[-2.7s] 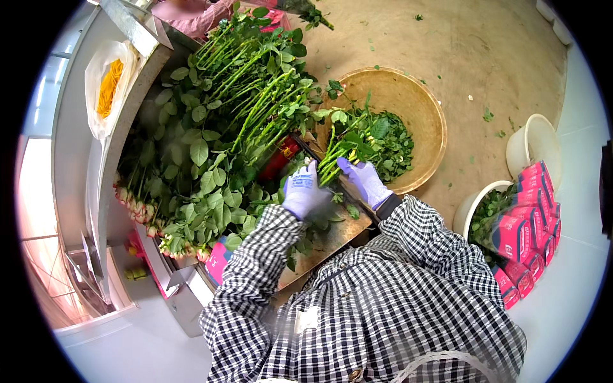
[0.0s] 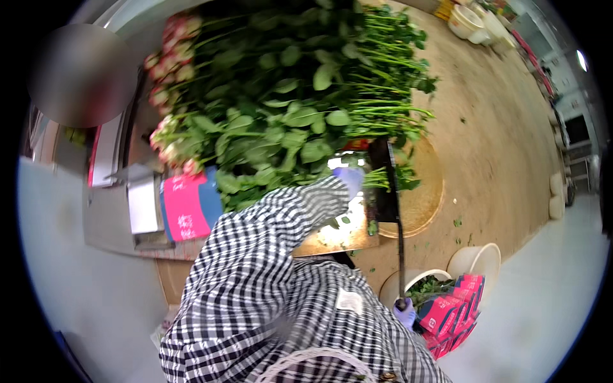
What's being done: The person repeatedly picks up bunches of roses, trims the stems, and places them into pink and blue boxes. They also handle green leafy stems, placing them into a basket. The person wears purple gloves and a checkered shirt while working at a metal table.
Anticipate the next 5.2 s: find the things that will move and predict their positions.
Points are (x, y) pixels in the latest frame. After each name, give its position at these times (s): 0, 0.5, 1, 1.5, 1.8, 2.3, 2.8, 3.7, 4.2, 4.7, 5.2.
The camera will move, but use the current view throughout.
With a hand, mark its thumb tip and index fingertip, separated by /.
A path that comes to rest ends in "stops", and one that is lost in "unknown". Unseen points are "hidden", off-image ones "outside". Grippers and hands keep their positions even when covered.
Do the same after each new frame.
rose bouquet in pink and blue wrapper: (268, 190) (270, 190) (276, 187) (277, 187) (272, 194) (269, 192) (286, 219) (281, 206) (335, 189) (294, 193) (329, 230)
yellow rubber band: hidden hidden hidden hidden hidden outside (429, 170) (354, 212) (415, 191) (405, 175) hidden
left hand: (359, 182)/(358, 180) (348, 178)/(349, 171) (359, 182)/(360, 168) (368, 181)/(370, 170) (365, 185)/(368, 173) (365, 182)/(370, 170) (354, 237)/(362, 213) (344, 227)/(352, 204) (399, 210)/(404, 178) (203, 210)/(191, 197) (218, 272)/(227, 265)
right hand: (401, 310)/(412, 301) (395, 309)/(399, 306) (423, 233)/(424, 227) outside outside outside (444, 208)/(430, 189) (408, 187)/(414, 182) (452, 183)/(446, 170) (355, 252)/(347, 246) (330, 224)/(315, 205)

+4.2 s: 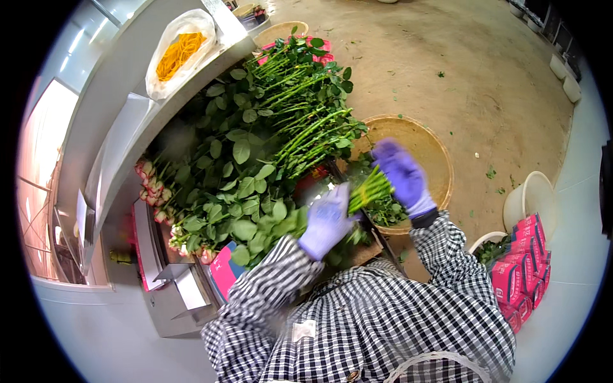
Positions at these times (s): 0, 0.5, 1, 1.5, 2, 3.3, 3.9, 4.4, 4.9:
rose bouquet in pink and blue wrapper: (283, 232) (296, 237) (291, 265) (444, 263) (466, 281) (420, 304) (380, 270) (311, 260) (324, 355)
yellow rubber band: (363, 195) (381, 174) hidden hidden hidden hidden hidden hidden hidden
clear plastic sleeve: (117, 148) (117, 148) (117, 148) (117, 148) (111, 137) (275, 239) (314, 272) (307, 290) outside
left hand: (356, 221)/(345, 190) (230, 277)/(220, 271) (238, 318)/(242, 311) (115, 174)/(118, 171) (110, 160)/(113, 163) (310, 256)/(310, 258) (360, 301)/(357, 294) (376, 310)/(376, 304) (244, 379)/(251, 372)
right hand: (401, 166)/(389, 156) (350, 270)/(347, 266) (299, 258)/(292, 246) (426, 275)/(429, 255) (425, 279)/(429, 263) (438, 329)/(444, 308) (398, 295)/(380, 274) (279, 272)/(267, 252) (374, 317)/(360, 292)

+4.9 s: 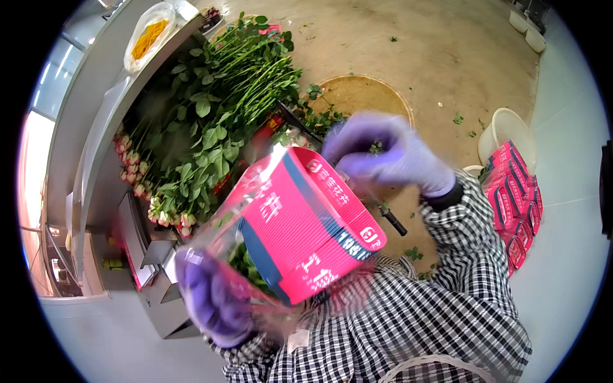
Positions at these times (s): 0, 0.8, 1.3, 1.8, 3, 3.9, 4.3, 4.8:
rose bouquet in pink and blue wrapper: (283, 230) (484, 326) (497, 246) (487, 218) hidden hidden hidden hidden
clear plastic sleeve: (259, 244) (480, 317) (495, 238) (483, 211) hidden hidden hidden hidden
white cardboard wrapper with pink edge: hidden hidden hidden hidden (134, 242) (190, 257) (193, 266) (194, 263)
plain white cardboard sheet: (69, 214) (69, 214) (69, 214) (69, 214) (69, 214) (69, 214) (76, 187) (72, 175)
left hand: (196, 272)/(202, 259) (479, 314)/(474, 314) (488, 217)/(482, 194) (367, 278)/(363, 274) (212, 352)/(215, 348) (192, 269)/(185, 254) stops
right hand: (334, 190)/(312, 167) (494, 335)/(491, 320) (490, 257)/(485, 249) (487, 219)/(482, 217) (157, 266)/(149, 252) (140, 303)/(141, 293) (77, 186)/(82, 167) (66, 166)/(69, 158)

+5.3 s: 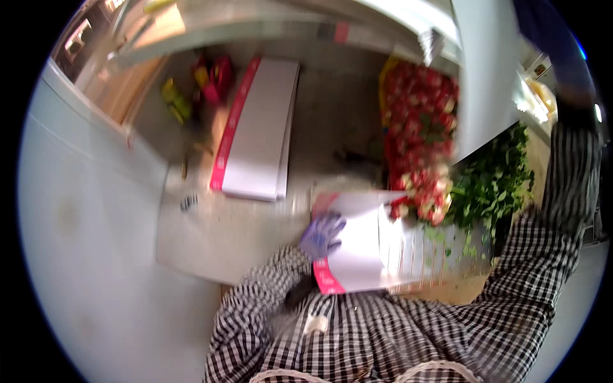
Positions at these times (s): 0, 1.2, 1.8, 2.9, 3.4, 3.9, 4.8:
white cardboard wrapper with pink edge: (352, 241) (342, 253) (340, 242) (337, 245) (339, 246) (336, 249) (344, 248)
plain white cardboard sheet: (484, 77) (366, 177) (381, 164) stops
single pink and cream rose: hidden hidden (452, 184) (388, 250) (399, 243) (388, 246) (361, 250)
pair of pink and cream roses: hidden hidden hidden hidden (476, 207) (492, 174) (364, 227)
left hand: (341, 245)/(345, 223) (315, 240)/(317, 223) (327, 256)/(327, 226) (322, 264)/(321, 246) (317, 272)/(318, 257) (316, 273)/(317, 260) (331, 256)/(326, 245)
right hand: (452, 3)/outside (343, 222)/(356, 223) (461, 194)/(456, 182) (389, 252)/(384, 239) (474, 207)/(471, 190) (508, 163)/(500, 159) (365, 232)/(363, 212)

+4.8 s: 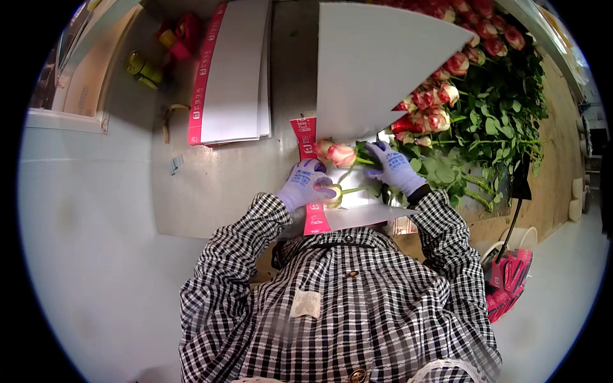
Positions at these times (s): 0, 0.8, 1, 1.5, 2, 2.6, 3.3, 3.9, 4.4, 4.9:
single pink and cream rose: (362, 190) (359, 202) stops
pair of pink and cream roses: (369, 161) (355, 171) (354, 172) (353, 172) (352, 175) (354, 184) (349, 182) (352, 185) (359, 187) (361, 185)
single pink and cream rose: hidden hidden hidden hidden hidden hidden (452, 199) (361, 161) stops
single pink and cream rose: hidden hidden hidden hidden hidden hidden hidden hidden (434, 150) (545, 152)
left hand: (332, 195)/(327, 182) (333, 190)/(326, 181) (333, 191)/(328, 183) (336, 190)/(327, 186) (333, 196)/(323, 189) (326, 196)/(326, 174) (326, 179)/(325, 174) (326, 178)/(318, 162) (321, 170)/(316, 165) (328, 170)/(314, 156)
right hand: (369, 167)/(367, 144) (350, 211)/(349, 201) (350, 213)/(348, 203) (350, 211)/(347, 202) (365, 173)/(355, 161) (372, 177)/(370, 165) (452, 199)/(441, 170) (355, 168)/(346, 159) (422, 153)/(419, 144) (549, 161)/(552, 152)

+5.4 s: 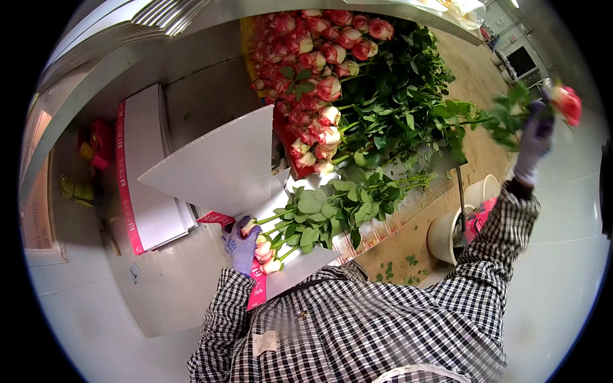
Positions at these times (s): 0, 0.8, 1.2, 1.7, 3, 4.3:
plain white cardboard sheet: (225, 168) (225, 168) (225, 168) (223, 180) (273, 245) (251, 244)
single pink and cream rose: (285, 214) (284, 227) (280, 229) (279, 214) hidden hidden
single pink and cream rose: (512, 113) (281, 206) (275, 209) (276, 207) hidden hidden
pair of pink and cream roses: hidden hidden hidden hidden (408, 206) (300, 235)
left hand: (252, 227)/(245, 221) (266, 227)/(244, 224) (265, 232)/(252, 233) (260, 228)/(231, 227) (266, 267)/(268, 242) (275, 259)/(255, 218)
right hand: (538, 111)/(540, 100) (279, 214)/(273, 204) (280, 218)/(257, 210) (274, 176)/(275, 168) (403, 216)/(393, 202) (302, 234)/(293, 227)

